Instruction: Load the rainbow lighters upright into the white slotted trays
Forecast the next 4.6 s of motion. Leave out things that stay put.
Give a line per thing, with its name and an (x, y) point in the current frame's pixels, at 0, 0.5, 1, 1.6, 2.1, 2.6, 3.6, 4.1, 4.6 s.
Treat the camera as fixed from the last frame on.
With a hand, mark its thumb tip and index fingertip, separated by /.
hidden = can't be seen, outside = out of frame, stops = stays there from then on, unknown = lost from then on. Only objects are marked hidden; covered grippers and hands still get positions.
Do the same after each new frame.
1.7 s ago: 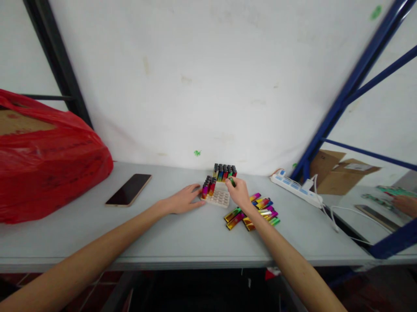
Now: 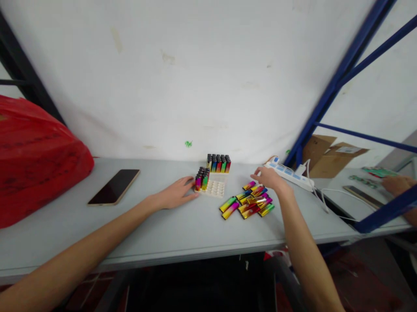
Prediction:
green and gold lighter: (227, 205) (223, 199) (222, 179) (221, 171) (223, 174) (214, 185) (206, 184) stops
gold rainbow lighter: hidden hidden hidden hidden hidden hidden (258, 200) (256, 200) (248, 178)
right hand: (252, 177)/(254, 178) (232, 200)/(228, 196) (222, 172)/(219, 169) (216, 167)/(216, 170) (215, 172)/(225, 179) (207, 179)/(214, 185) (206, 179)/(215, 183) (258, 199)/(257, 197) (254, 179)/(252, 176)

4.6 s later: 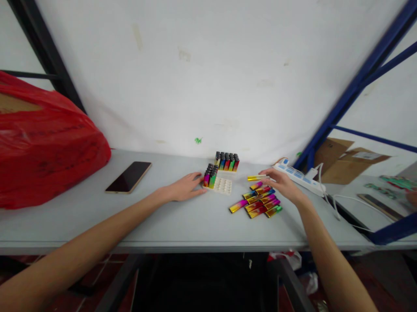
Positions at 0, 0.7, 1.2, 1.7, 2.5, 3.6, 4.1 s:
gold rainbow lighter: (257, 178) (230, 170) (232, 171) (233, 170) (223, 172) stops
green and gold lighter: (274, 211) (274, 211) (274, 211) (274, 211) (274, 211) (278, 214) (273, 193)
right hand: (263, 179)/(260, 177) (222, 168)/(231, 179) (224, 168)/(231, 178) (227, 167)/(231, 176) (220, 176)/(222, 177) (283, 217)/(277, 210) (275, 196)/(273, 190)

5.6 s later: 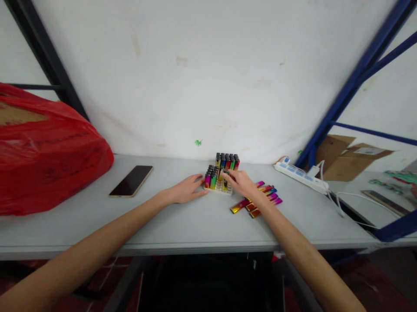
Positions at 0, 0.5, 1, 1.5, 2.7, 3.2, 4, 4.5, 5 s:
magenta and gold lighter: (240, 205) (240, 205) (240, 205) (240, 199) (240, 196) (234, 173) (225, 179) (221, 179) (220, 178)
magenta and gold lighter: hidden hidden hidden (273, 192) (262, 189) stops
right hand: (222, 174)/(229, 181) (219, 177)/(223, 178) (233, 183)/(236, 175) (241, 194)/(239, 184) (241, 200)/(236, 198) (225, 169)/(236, 179) (221, 174)/(227, 183) (217, 178)/(223, 182) (242, 168)/(243, 171)

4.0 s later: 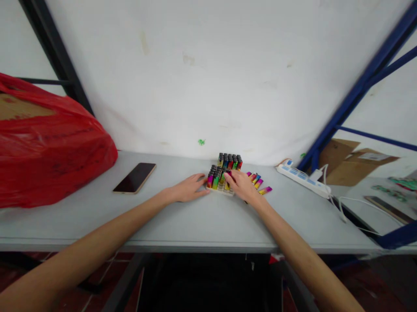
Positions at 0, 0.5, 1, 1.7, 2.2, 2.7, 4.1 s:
magenta and gold lighter: (259, 184) (259, 184) (261, 182) (263, 181) (255, 168) (245, 176) (224, 180)
right hand: (224, 174)/(229, 183) (219, 178)/(225, 182) (245, 169)/(246, 172) (261, 181)/(261, 177) (250, 164)/(251, 165) (241, 165)/(245, 179) (223, 177)/(227, 181)

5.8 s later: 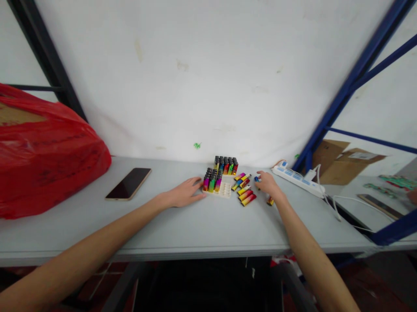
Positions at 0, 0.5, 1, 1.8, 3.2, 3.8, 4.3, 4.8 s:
blue and gold lighter: (257, 180) (253, 173) (250, 172) (240, 177) (216, 188) stops
red and gold lighter: (244, 190) (244, 190) (244, 190) hidden hidden (244, 189) (249, 184) (244, 174)
right hand: (255, 182)/(256, 173) (250, 171)/(249, 169) (243, 168)/(247, 176) (232, 173)/(239, 184) (231, 175)/(231, 183) (249, 184)/(241, 181) (249, 189)/(247, 187) (243, 172)/(242, 171)

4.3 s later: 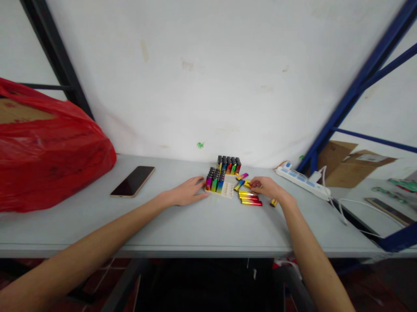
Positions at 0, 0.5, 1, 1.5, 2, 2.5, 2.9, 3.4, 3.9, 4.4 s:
red and gold lighter: (252, 185) (247, 175) (242, 176) (246, 177) (234, 183) (226, 182) stops
right hand: (252, 189)/(250, 188) (246, 172)/(245, 172) (238, 172)/(241, 181) (240, 173)/(246, 183) (231, 177)/(236, 187) (224, 181)/(229, 186) (224, 183)/(227, 186) (245, 184)/(238, 178) (245, 187)/(244, 182) (245, 177)/(243, 173)

